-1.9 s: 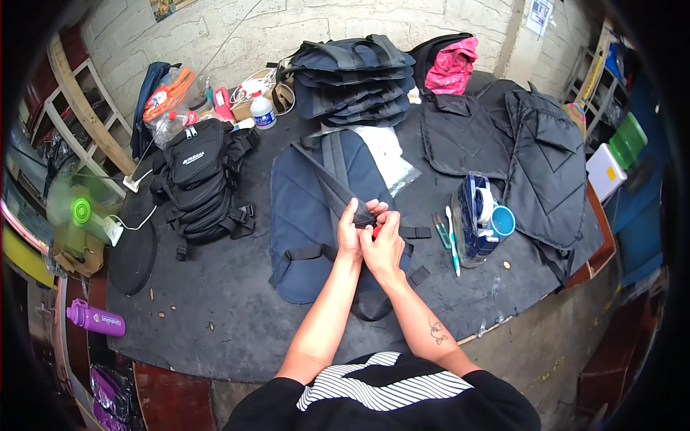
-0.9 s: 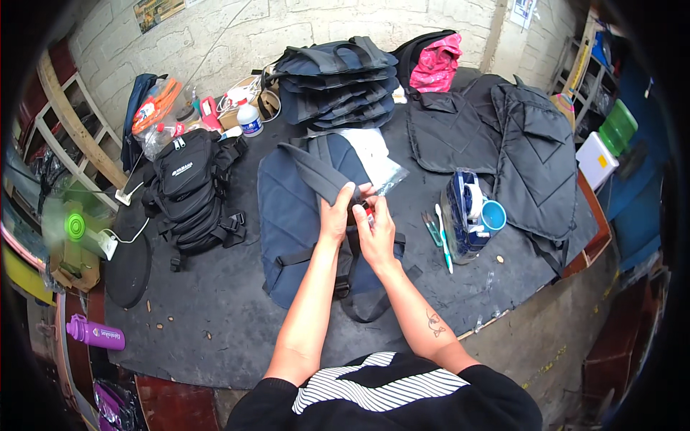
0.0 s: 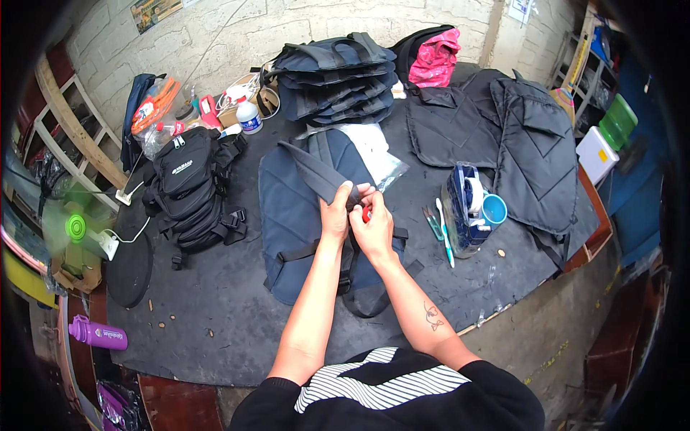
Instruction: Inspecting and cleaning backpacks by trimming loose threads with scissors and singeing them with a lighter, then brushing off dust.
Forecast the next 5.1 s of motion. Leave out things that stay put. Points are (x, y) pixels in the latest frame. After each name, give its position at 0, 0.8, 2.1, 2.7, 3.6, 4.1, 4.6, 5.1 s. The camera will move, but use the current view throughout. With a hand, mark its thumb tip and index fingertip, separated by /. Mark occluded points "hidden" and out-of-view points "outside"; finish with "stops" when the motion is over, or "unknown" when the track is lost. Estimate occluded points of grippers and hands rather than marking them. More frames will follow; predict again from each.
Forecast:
navy backpack panel with gray straps: (317, 219) (325, 219) (327, 217) (324, 216) (331, 227) (328, 223) (324, 232) (329, 231)
red lighter: (367, 213) (378, 217) (387, 220) (378, 224) (379, 141) (371, 114) (361, 198) (360, 131)
left hand: (345, 183)/(358, 185) (356, 189)/(367, 190) (351, 191)/(370, 192) (328, 185)/(365, 179) (327, 119)/(333, 131) (312, 114)/(310, 157) (308, 97)/(318, 102) (325, 97)/(326, 70)
right hand: (356, 207)/(365, 202) (364, 212)/(374, 208) (367, 214)/(377, 211) (366, 224)/(383, 207) (354, 145)/(368, 108) (362, 123)/(360, 100) (348, 196)/(354, 174) (332, 131)/(340, 115)

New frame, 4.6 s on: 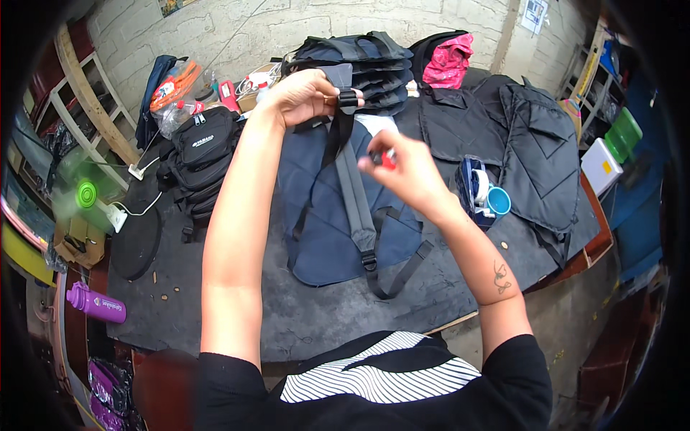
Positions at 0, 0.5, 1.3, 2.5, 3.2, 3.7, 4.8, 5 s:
navy backpack panel with gray straps: (343, 203) (348, 201) (345, 193) (360, 196) (354, 193) (347, 196) (353, 193) (352, 193)
red lighter: (385, 161) (388, 105) (332, 225) (424, 214) (429, 241) stops
green-handled thread snips: (442, 212) (442, 212) (442, 212) (442, 212) (433, 192) (382, 163) (410, 116) (392, 118)
left hand: (338, 78)/(346, 83) (355, 79)/(356, 56) (336, 53)/(332, 40) (310, 120)/(300, 94) (349, 181)/(339, 148) (357, 184)/(353, 154) (360, 139)/(361, 139) (355, 136)/(358, 137)
right hand: (369, 169)/(375, 149) (358, 109)/(366, 97) (318, 206)/(316, 206) (403, 231)/(407, 213) (441, 199)/(442, 195) (372, 169)/(380, 156) (383, 114)/(375, 103) (365, 125)/(370, 101)

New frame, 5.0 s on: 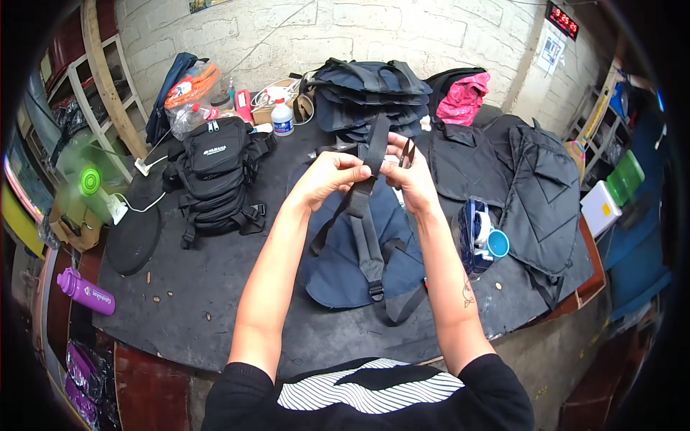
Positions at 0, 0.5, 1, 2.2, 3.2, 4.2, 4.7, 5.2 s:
green-handled thread snips: (406, 157) (420, 158) (413, 171) (405, 182) hidden (382, 228) (385, 225) (376, 230)
left hand: (369, 172)/(372, 172) (367, 180)/(375, 156) (367, 196)/(375, 169) (365, 213)/(367, 197) (365, 221)/(364, 200) (350, 238)/(342, 237) stops
right hand: (379, 162)/(386, 136) (393, 159)/(390, 156) (385, 168)/(388, 169) (384, 179)/(387, 185) (419, 178)/(431, 186) (370, 246)/(364, 224) (371, 243)/(367, 220) (363, 248)/(359, 225)

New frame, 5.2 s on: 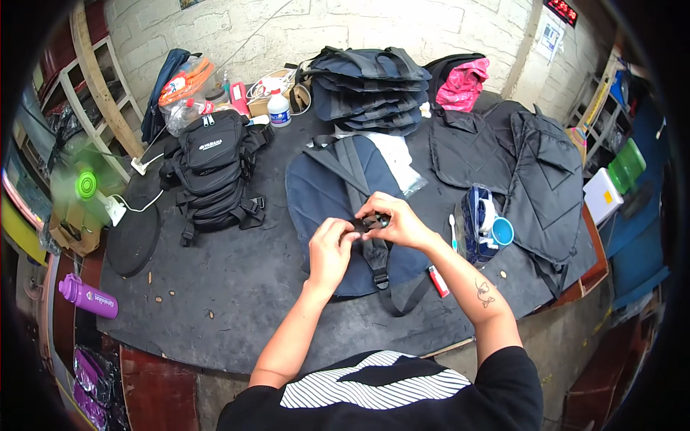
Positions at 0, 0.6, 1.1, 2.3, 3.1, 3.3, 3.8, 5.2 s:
green-handled thread snips: (379, 220) (384, 222) hidden (402, 109) (372, 209) (390, 152) (360, 224) hidden
left hand: (351, 234)/(348, 229) (372, 231)/(371, 213) (372, 236)/(371, 228) (363, 210)/(356, 195) (344, 100)/(327, 74) (352, 96)/(336, 79) (330, 64)/(323, 67) (291, 250)/(286, 245)
right hand: (366, 238)/(361, 215) (373, 236)/(372, 222) (370, 215)/(380, 226) (394, 125)/(382, 110) (351, 208)/(349, 210) (367, 141)/(365, 139) (341, 221)/(350, 226) (379, 301)/(386, 303)

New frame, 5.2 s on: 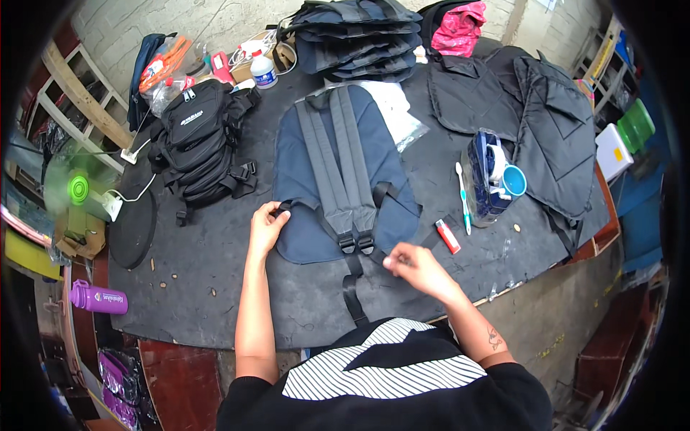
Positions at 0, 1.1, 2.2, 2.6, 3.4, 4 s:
red lighter: (447, 236) (444, 231) (361, 223) (355, 231) (429, 290) (442, 272)
left hand: (288, 215)/(283, 210) (350, 231)/(312, 197) (339, 232)/(335, 199) (338, 237)/(333, 196) (313, 280)/(306, 260) (344, 284)/(332, 287)
right hand: (384, 262)/(392, 263) (439, 233)/(446, 226) (352, 224)/(359, 214) (348, 235)/(356, 223) (405, 301)/(403, 276) (419, 282)/(411, 276)

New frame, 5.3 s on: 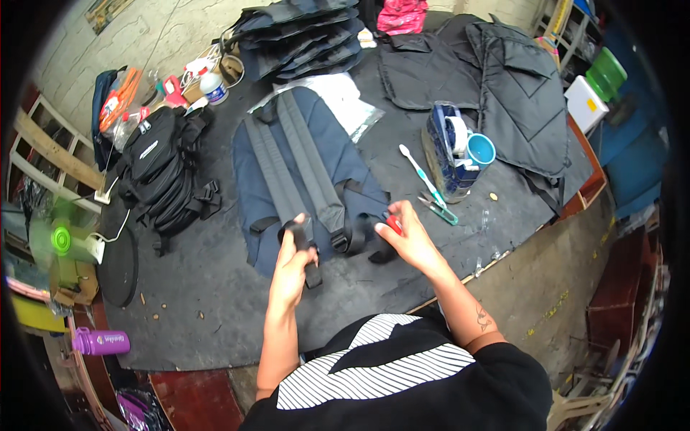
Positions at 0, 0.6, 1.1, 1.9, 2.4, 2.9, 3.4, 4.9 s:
red lighter: (394, 224) (415, 244) stops
green-handled thread snips: (439, 209) (408, 212) (370, 215) (351, 234) (348, 232) (340, 238) hidden (318, 256)
left hand: (307, 248)/(303, 218) (321, 244)/(310, 222) (344, 224)/(331, 207) (329, 216)/(328, 213) (328, 216)/(324, 213) (316, 224)/(311, 225) (307, 228)/(303, 226) (301, 236)/(295, 234)
right hand: (381, 227)/(391, 209) (433, 212)/(438, 204) (352, 226)/(349, 222) (355, 217)/(349, 224) (351, 218)/(353, 226) (337, 220)/(343, 227) (325, 224)/(334, 226) (320, 236)/(309, 247)

